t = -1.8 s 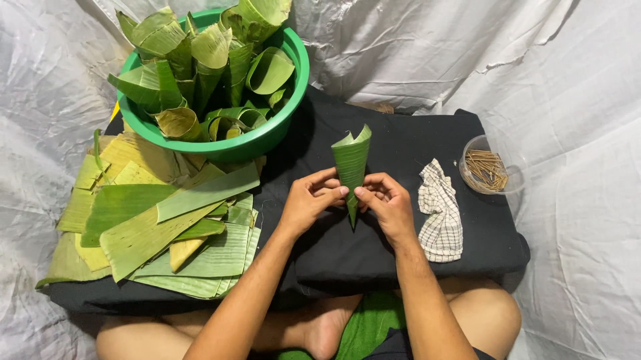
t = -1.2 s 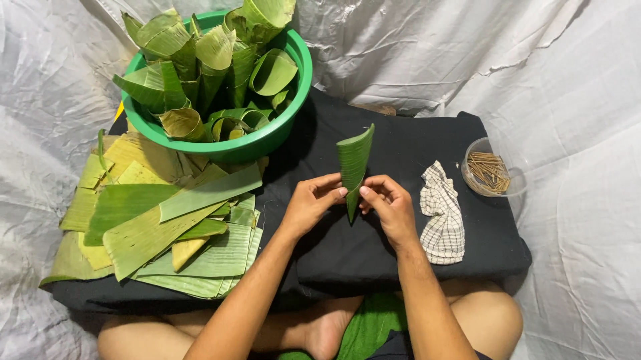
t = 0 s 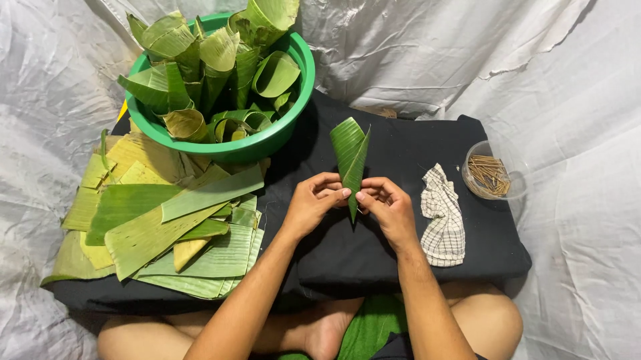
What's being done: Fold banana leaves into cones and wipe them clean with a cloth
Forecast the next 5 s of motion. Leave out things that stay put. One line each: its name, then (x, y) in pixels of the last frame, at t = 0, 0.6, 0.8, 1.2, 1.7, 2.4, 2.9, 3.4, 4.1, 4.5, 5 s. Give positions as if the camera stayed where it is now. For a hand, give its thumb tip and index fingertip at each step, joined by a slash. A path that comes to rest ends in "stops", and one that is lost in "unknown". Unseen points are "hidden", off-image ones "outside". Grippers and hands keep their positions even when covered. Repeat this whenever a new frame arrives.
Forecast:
banana leaf cone: (352, 162) (350, 163) (357, 178) (349, 210) (334, 223) (326, 205) (345, 167) (369, 152) (383, 171) (378, 166) (373, 168)
left hand: (351, 194)/(348, 179) (347, 192)/(345, 182) (345, 191)/(344, 183) (348, 193)/(348, 185) (345, 190)/(346, 180) (339, 184)/(337, 179) (340, 188)/(340, 182) (351, 199)/(348, 177) (341, 187)/(339, 176) (320, 170)/(325, 164) (313, 167)/(323, 165)
right hand: (358, 195)/(362, 183) (356, 197)/(359, 184) (359, 195)/(361, 189) (359, 193)/(359, 186) (362, 190)/(362, 183) (358, 191)/(358, 188) (348, 199)/(352, 190) (354, 194)/(353, 194) (405, 177)/(401, 173) (407, 178)/(402, 176) (413, 174)/(404, 170)

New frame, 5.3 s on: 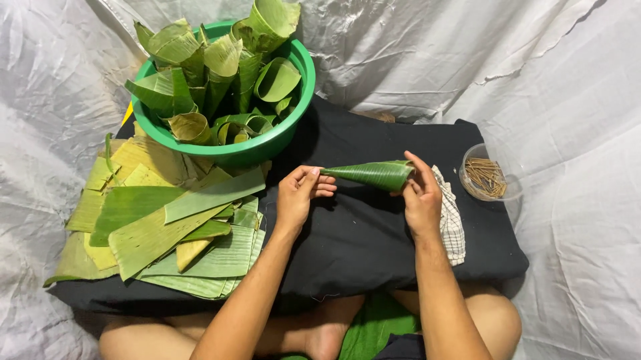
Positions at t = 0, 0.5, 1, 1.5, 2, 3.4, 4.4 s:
banana leaf cone: (375, 174) (375, 172) (377, 172) (372, 164) (371, 171) (360, 165) (354, 172)
left hand: (316, 170)/(325, 169) (319, 170)/(321, 166) (319, 169)/(322, 166) (315, 168)/(318, 167) (315, 167)/(317, 172) (348, 187)/(346, 178) (348, 201)/(349, 190)
right hand: (403, 184)/(408, 154) (405, 178)/(406, 169) (406, 181)/(411, 163) (405, 183)/(401, 172) (404, 179)/(403, 177) (409, 175)/(406, 170) (356, 204)/(364, 195)

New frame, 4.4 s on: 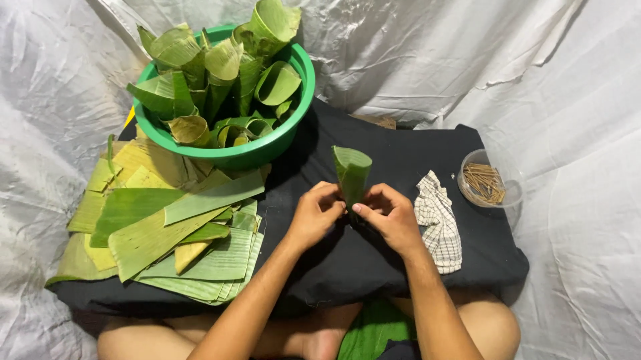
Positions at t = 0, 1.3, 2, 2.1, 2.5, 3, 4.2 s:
banana leaf cone: (352, 176) (242, 118) outside (124, 14) (164, 53) (149, 58) (143, 75)
bunch of banana leaf scraps: (181, 224) (181, 224) (181, 224) (181, 224) (181, 224) (181, 224) (170, 217)
left hand: (345, 205)/(347, 194) (206, 177)/(199, 139) (66, 49)/outside (92, 58)/outside (134, 74)/(118, 40) (121, 86)/(104, 51) (132, 234)/(146, 217)
right hand: (354, 208)/(361, 199) (236, 165)/(238, 151) (117, 37)/(121, 22) (132, 53)/(140, 42) (167, 88)/(176, 79) (152, 94)/(153, 75) (201, 224)/(207, 221)

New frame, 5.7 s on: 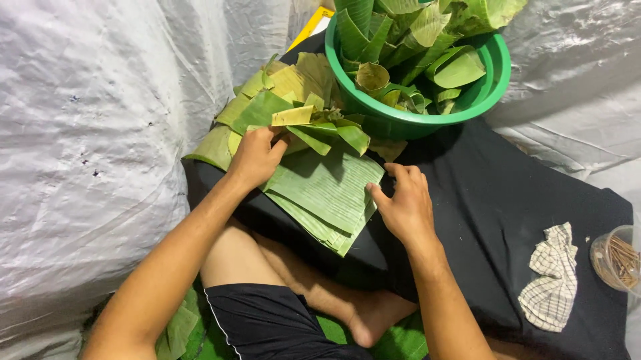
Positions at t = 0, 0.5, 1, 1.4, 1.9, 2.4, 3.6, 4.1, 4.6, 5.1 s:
pale green banana leaf sheet: (325, 190) (330, 196) (354, 204) (416, 216) (517, 259) (528, 266) (527, 265) (529, 263) (523, 258) (524, 264)
bunch of banana leaf scraps: (311, 127) (307, 141) (307, 148) stops
left hand: (283, 138)/(276, 152) (289, 151)/(279, 160) (345, 174)/(363, 159) (385, 210)/(399, 200) (444, 253)/(459, 235) (443, 260)/(460, 242) (454, 216)/(460, 194) (471, 219)/(472, 209) (472, 219)/(473, 212) (471, 219)/(474, 216)
right hand: (373, 187)/(386, 167) (375, 179)/(376, 170) (390, 184)/(388, 178) (443, 204)/(440, 197) (522, 247)/(522, 239) (518, 253)/(522, 246) (512, 246)/(514, 232) (496, 247)/(495, 223) (487, 248)/(486, 219) (487, 249)/(487, 220)

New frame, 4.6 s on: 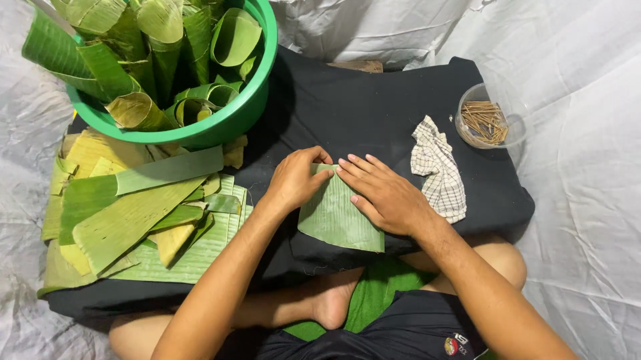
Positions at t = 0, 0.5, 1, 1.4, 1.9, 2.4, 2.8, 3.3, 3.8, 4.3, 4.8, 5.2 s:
pale green banana leaf sheet: (344, 210) (344, 213) (356, 213) (357, 211) (355, 210) (351, 215) (352, 204) (376, 185) (369, 179) (372, 177) (348, 180) (377, 178)
narrow pale banana leaf strip: hidden hidden (315, 213) (248, 233) (182, 247) (167, 238) stops
white checkered cloth: (439, 170) (439, 170) (439, 170) (439, 170) (439, 170) (439, 170) (439, 170) (439, 170) (439, 170) (434, 168) (361, 159) (329, 171)
left hand: (330, 175)/(329, 167) (331, 175)/(331, 170) (324, 193)/(330, 187) (219, 211)/(217, 198) (168, 195)/(162, 182) (329, 199)/(328, 178) (344, 192)/(336, 179) (347, 172)/(348, 165) (338, 163)/(341, 157) (329, 197)/(332, 167) (326, 206)/(328, 170) (328, 201)/(319, 181)
right hand: (350, 196)/(334, 171) (351, 197)/(336, 171) (350, 199)/(338, 171) (350, 199)/(337, 171) (350, 200)/(337, 170) (346, 193)/(339, 163) (363, 170)/(362, 166) (412, 167)/(410, 162) (421, 160)/(424, 146) (445, 178)/(436, 156) (379, 168)/(363, 143) (337, 182)/(324, 158)

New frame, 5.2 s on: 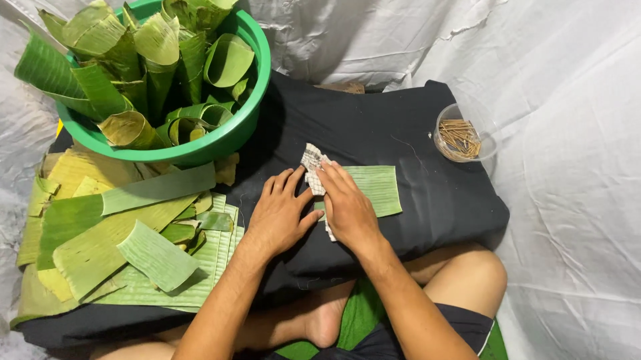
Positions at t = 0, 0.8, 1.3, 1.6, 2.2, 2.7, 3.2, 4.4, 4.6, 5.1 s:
pale green banana leaf sheet: (367, 190) (354, 193) (355, 193) (366, 192) (343, 194) (354, 194) (348, 195) (351, 195) (354, 195) (341, 195)
white checkered cloth: (319, 185) (387, 183) (409, 175) (319, 196) (352, 197) (387, 194) (367, 182) (378, 200) (394, 200) (355, 200)
left hand: (321, 214)/(312, 194) (321, 214)/(319, 182) (318, 215)/(316, 180) (317, 216)/(313, 186) (318, 214)/(317, 179) (317, 215)/(317, 182) (313, 222)/(317, 197) (312, 223)/(315, 198) (312, 224)/(315, 198) (310, 224)/(313, 206)
right hand: (329, 194)/(317, 172) (395, 195)/(387, 170) (422, 178)/(418, 154) (339, 200)/(326, 174) (365, 207)/(354, 185) (399, 205)/(390, 181) (390, 187)/(377, 161) (390, 214)/(384, 190) (407, 211)/(398, 187) (382, 206)/(370, 177)

